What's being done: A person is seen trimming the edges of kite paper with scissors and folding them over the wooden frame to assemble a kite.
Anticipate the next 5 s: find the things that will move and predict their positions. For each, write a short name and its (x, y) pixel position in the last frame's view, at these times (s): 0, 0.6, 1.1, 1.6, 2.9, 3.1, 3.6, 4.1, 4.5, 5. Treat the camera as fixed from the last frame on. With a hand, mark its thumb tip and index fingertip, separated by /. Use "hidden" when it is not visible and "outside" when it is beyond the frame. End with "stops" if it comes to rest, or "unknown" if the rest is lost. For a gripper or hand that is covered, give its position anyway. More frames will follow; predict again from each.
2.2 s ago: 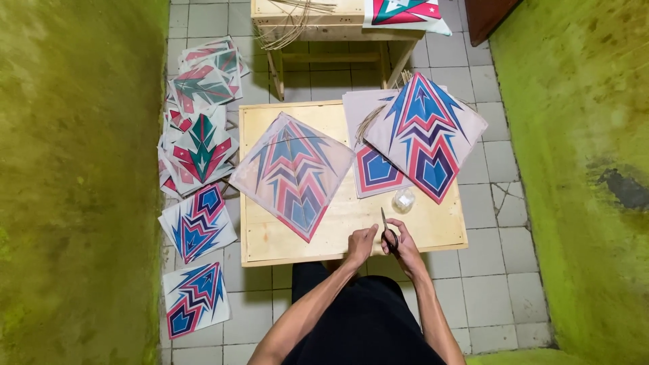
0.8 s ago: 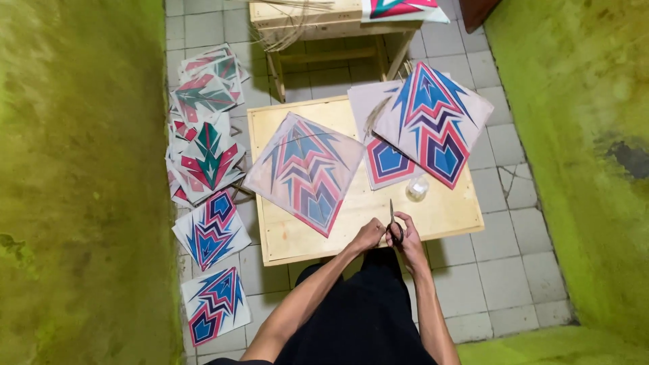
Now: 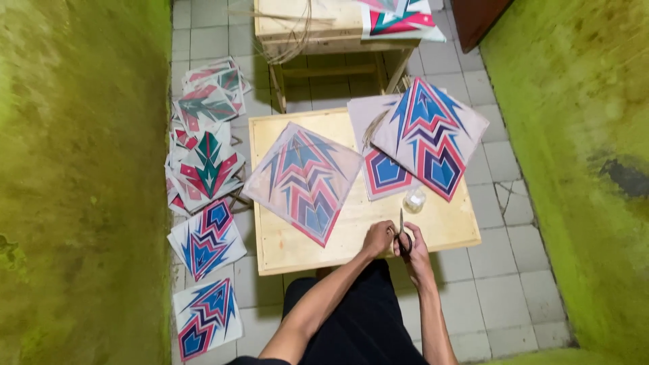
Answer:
framed paper kite with blue and pink pattern: (304, 181) (304, 181) (304, 181) (304, 181) (304, 181) (304, 181) (304, 181) (301, 178) (303, 173) (303, 165)
black-handled scissors: (403, 235) (393, 234) (365, 232) (355, 244) (364, 229) (369, 228) (369, 225) (359, 225) (357, 217) (358, 210)
left hand: (394, 235)/(398, 234) (383, 242)/(378, 251) (327, 242)/(333, 245) (347, 224)/(353, 223) (312, 251)/(311, 251) (312, 248)/(312, 250) (315, 242)/(315, 242) (311, 228)/(308, 229) (322, 226)/(310, 212) (326, 221)/(313, 202)
right hand: (401, 234)/(404, 224) (389, 232)/(393, 224) (373, 227)/(359, 229) (363, 235)/(342, 245) (369, 222)/(357, 226) (374, 222)/(362, 225) (373, 219)/(362, 223) (359, 219)/(354, 221) (352, 221)/(354, 214) (354, 214)/(353, 204)

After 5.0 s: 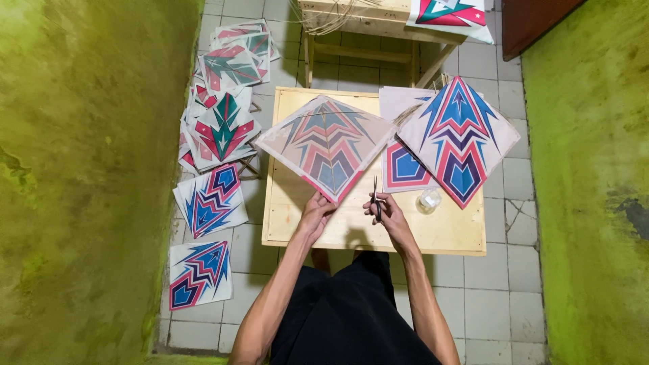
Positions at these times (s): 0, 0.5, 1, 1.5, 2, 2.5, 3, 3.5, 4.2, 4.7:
framed paper kite with blue and pink pattern: (328, 145) (331, 118) (366, 115) (366, 112) (363, 104) (321, 71) (342, 61) (359, 62) (365, 65) (349, 144)
black-handled scissors: (376, 201) (379, 198) (392, 197) (391, 197) (393, 190) (365, 201) (360, 198) (364, 197) (374, 199) (376, 219)
left hand: (340, 206)/(330, 184) (343, 208)/(332, 183) (358, 221)/(347, 193) (360, 223)/(350, 195) (362, 214)/(352, 191) (340, 179)/(329, 152) (342, 180)/(328, 146) (347, 181)/(335, 145) (350, 183)/(339, 148) (338, 232)/(328, 208)
right hand: (372, 204)/(371, 194) (369, 202)/(376, 188) (375, 194)/(389, 188) (373, 192)/(389, 185) (380, 186)/(394, 181) (354, 213)/(368, 197) (351, 208)/(357, 195) (358, 209)/(363, 195) (366, 211)/(373, 193) (368, 227)/(376, 214)

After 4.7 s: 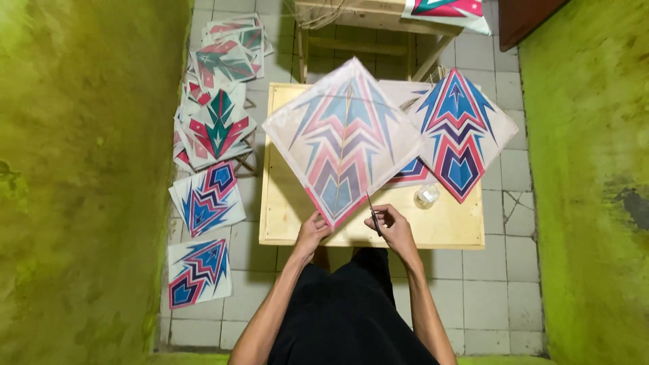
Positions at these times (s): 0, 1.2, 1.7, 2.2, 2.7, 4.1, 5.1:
framed paper kite with blue and pink pattern: (344, 140) (331, 156) (332, 151) (328, 150) stops
black-handled scissors: (373, 215) (350, 229) (357, 224) (347, 229) (340, 230) (341, 228) (342, 225)
left hand: (336, 229)/(325, 205) (331, 222)/(332, 223) (330, 214)/(333, 215) (326, 218)/(329, 217) (323, 218)/(326, 218) stops
right hand: (365, 223)/(373, 210) (353, 236)/(352, 226) (358, 232)/(356, 216) (345, 230)/(348, 234) (339, 233)/(343, 235) (338, 229)/(343, 233) (340, 225)/(345, 229)

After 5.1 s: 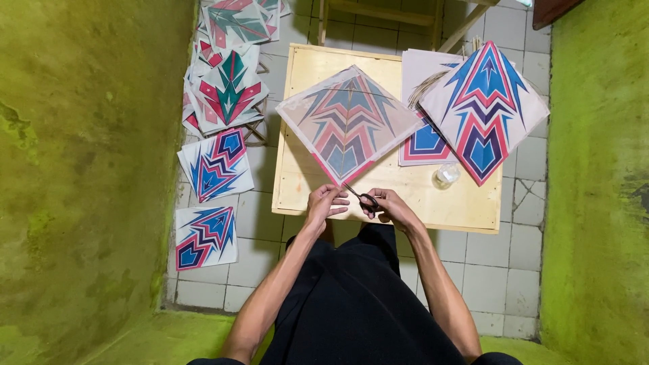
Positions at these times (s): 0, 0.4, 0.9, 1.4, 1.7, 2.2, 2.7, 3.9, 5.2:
right hand: (361, 199)/(365, 204) (358, 194)/(364, 201) (358, 198)/(362, 202) (360, 193)/(365, 201) (358, 197)/(363, 203) (357, 203)/(360, 205) (360, 208)/(360, 205) (365, 211)/(364, 207) (360, 213)/(364, 203)

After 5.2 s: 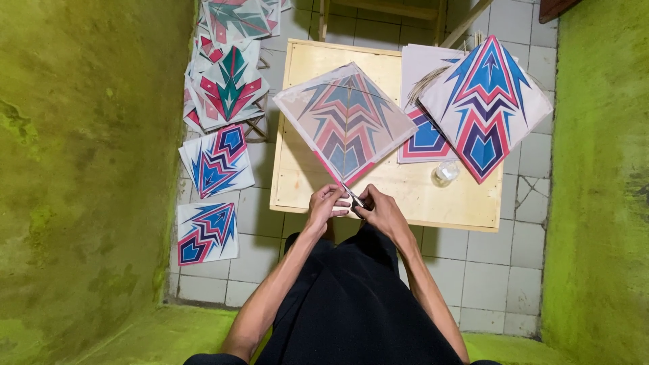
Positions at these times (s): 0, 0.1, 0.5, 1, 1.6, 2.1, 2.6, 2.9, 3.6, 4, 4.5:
right hand: (356, 212)/(361, 202) (356, 212)/(361, 201) (357, 212)/(362, 202) (356, 210)/(361, 201) (354, 210)/(358, 200) (354, 207)/(362, 189) (351, 206)/(358, 186) (351, 205)/(356, 184) stops

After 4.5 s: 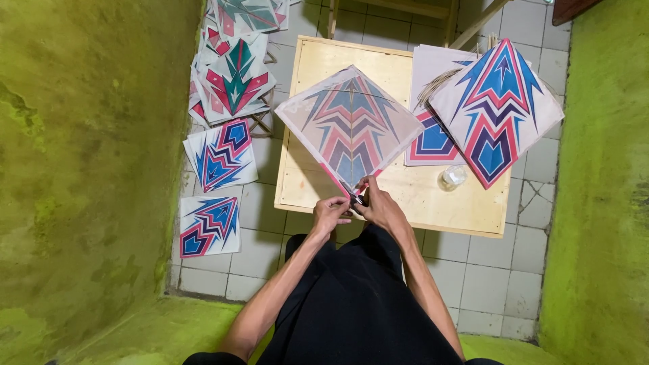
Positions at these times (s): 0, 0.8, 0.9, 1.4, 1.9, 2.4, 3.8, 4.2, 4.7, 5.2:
black-handled scissors: (355, 198) (363, 206) (360, 205) (356, 204) (363, 200) (368, 198) (361, 187) stops
left hand: (349, 204)/(350, 201) (321, 176)/(324, 175) (319, 166)/(326, 166) (313, 159)/(321, 159) (327, 158)/(330, 158) (330, 162)/(332, 161) (334, 165)/(334, 162) (333, 164)/(333, 161) (334, 166)/(336, 162) (339, 169)/(336, 163)
right hand: (355, 208)/(359, 188) (367, 218)/(370, 199) (365, 219)/(368, 200) (357, 216)/(361, 196) (364, 213)/(369, 193) (370, 210)/(376, 189) (362, 198)/(368, 179) stops

